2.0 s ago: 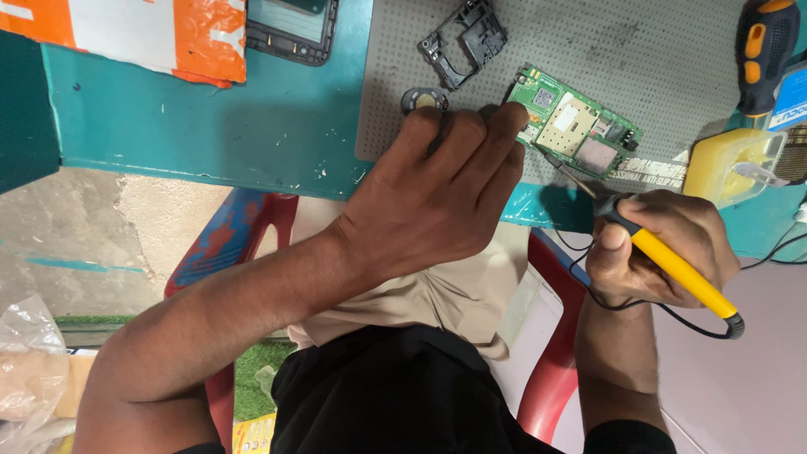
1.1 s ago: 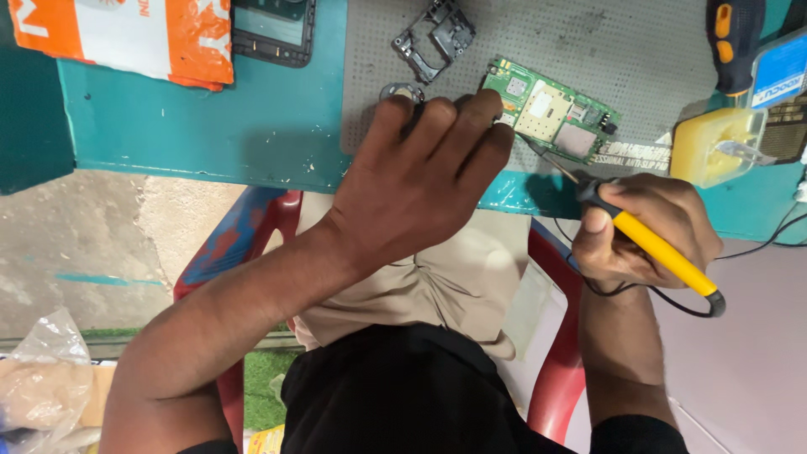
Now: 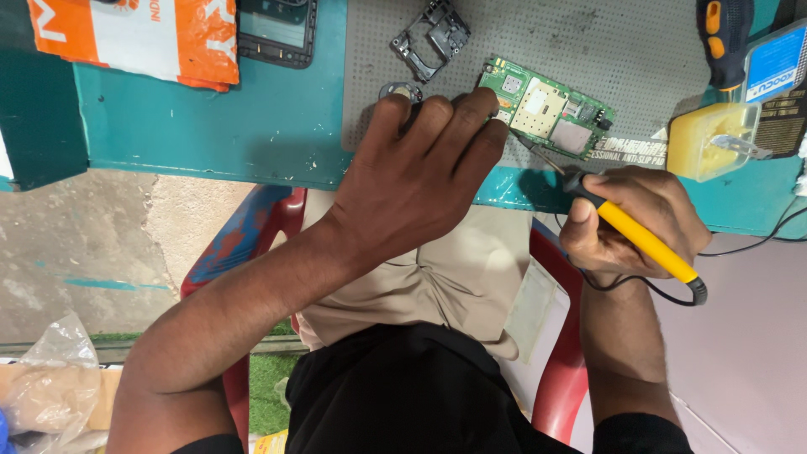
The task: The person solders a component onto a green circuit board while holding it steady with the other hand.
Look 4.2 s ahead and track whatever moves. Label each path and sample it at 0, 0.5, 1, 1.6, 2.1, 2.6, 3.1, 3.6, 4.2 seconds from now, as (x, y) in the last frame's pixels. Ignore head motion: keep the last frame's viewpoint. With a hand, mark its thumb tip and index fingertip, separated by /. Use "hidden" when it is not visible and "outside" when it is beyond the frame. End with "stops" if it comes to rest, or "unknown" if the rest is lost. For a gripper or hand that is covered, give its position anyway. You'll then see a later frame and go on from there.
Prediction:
yellow-handled soldering iron: (603, 208) (605, 209) (605, 209) (606, 208) (606, 211) (656, 215) (662, 226) (678, 228) (684, 226)
green circuit board: (542, 108) (542, 108) (542, 108) (542, 108) (542, 108) (539, 120) (526, 133) (531, 107) (506, 84)
left hand: (472, 147)/(472, 125) (472, 148)/(472, 123) (474, 149)/(473, 124) (472, 149)/(471, 123) (467, 148)/(475, 124) (449, 137)/(499, 102) (482, 169)/(498, 107) (486, 158)/(503, 90) (518, 182)/(526, 125)
right hand: (575, 196)/(598, 181) (576, 195)/(600, 180) (577, 196)/(601, 178) (576, 196)/(601, 179) (580, 201)/(605, 183) (634, 213)/(651, 187) (642, 219)/(654, 194) (661, 222)/(669, 196) (664, 223)/(674, 192)

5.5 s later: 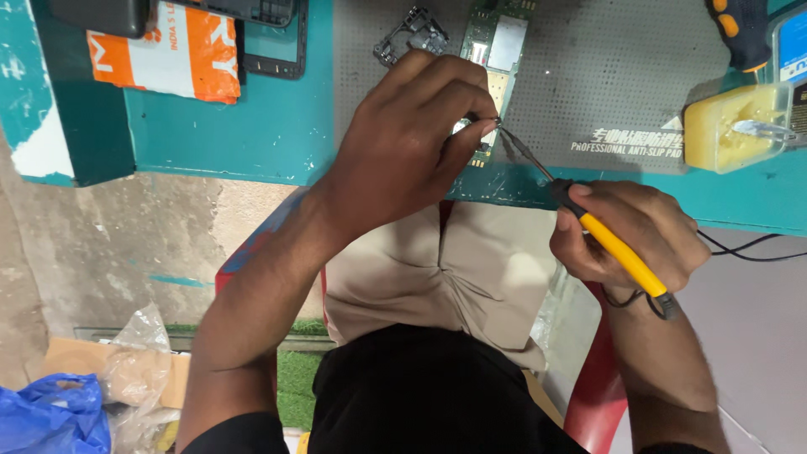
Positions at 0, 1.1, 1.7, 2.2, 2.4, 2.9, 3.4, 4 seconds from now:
yellow-handled soldering iron: (585, 218) (567, 220) (549, 227) stops
left hand: (487, 127)/(477, 120) (483, 113)/(473, 110) (479, 113)/(473, 107) (478, 112)/(473, 105) (480, 113)/(475, 102) (481, 112)/(474, 104) stops
right hand: (564, 196)/(583, 189) (549, 205)/(571, 200) (535, 213)/(555, 207) (532, 216)/(553, 209) stops

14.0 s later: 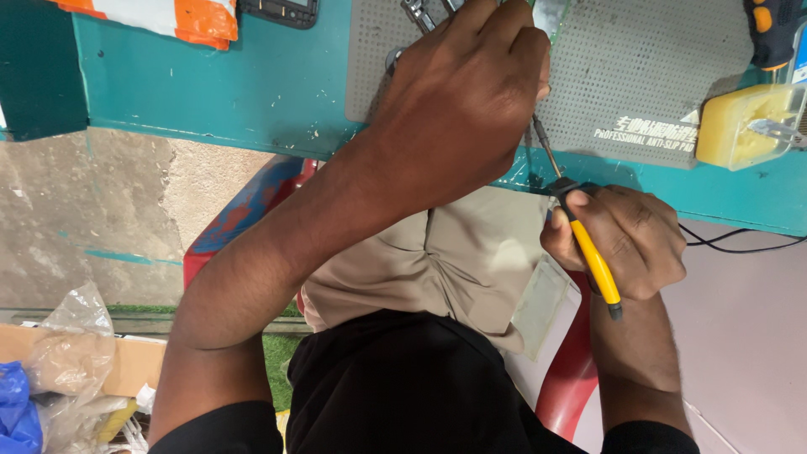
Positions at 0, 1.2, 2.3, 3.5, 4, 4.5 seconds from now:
yellow-handled soldering iron: (572, 216) (573, 215) (573, 215) (757, 190) stops
green circuit board: (535, 48) (536, 48) (536, 50) (566, 92) (552, 94) (553, 87)
left hand: (513, 78)/(519, 82) (516, 79)/(519, 85) (510, 81)/(521, 85) (502, 122)/(542, 101) (500, 164)/(528, 95) (497, 147)/(508, 41)
right hand: (558, 200)/(577, 198) (559, 200)/(577, 197) (560, 200)/(578, 197) (756, 197)/(762, 172) (752, 193)/(770, 170) (752, 187)/(767, 167)

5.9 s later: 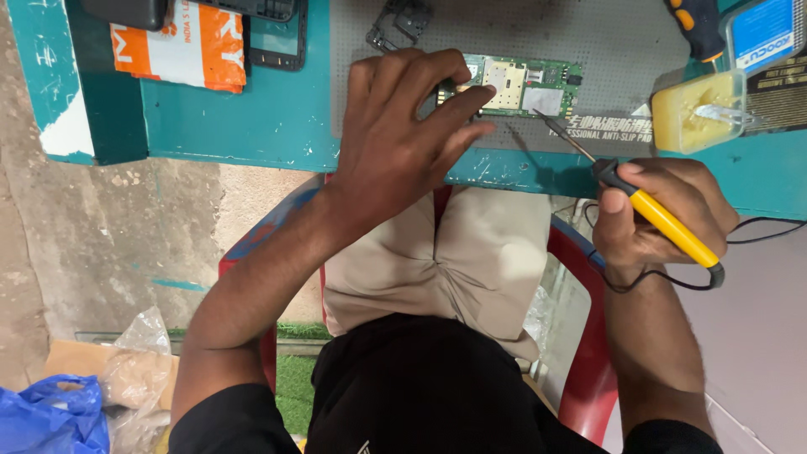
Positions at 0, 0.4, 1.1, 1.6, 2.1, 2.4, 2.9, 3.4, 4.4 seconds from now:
yellow-handled soldering iron: (628, 193) (574, 203) (556, 196) (551, 191) stops
left hand: (478, 132)/(484, 97) (461, 124)/(466, 99) (458, 130)/(463, 98) (453, 125)/(451, 111) (452, 127)/(448, 108) (448, 128)/(448, 106) (447, 126)/(444, 108) stops
right hand: (607, 191)/(631, 169) (557, 190)/(575, 179) (541, 181)/(556, 173) (533, 180)/(553, 171) stops

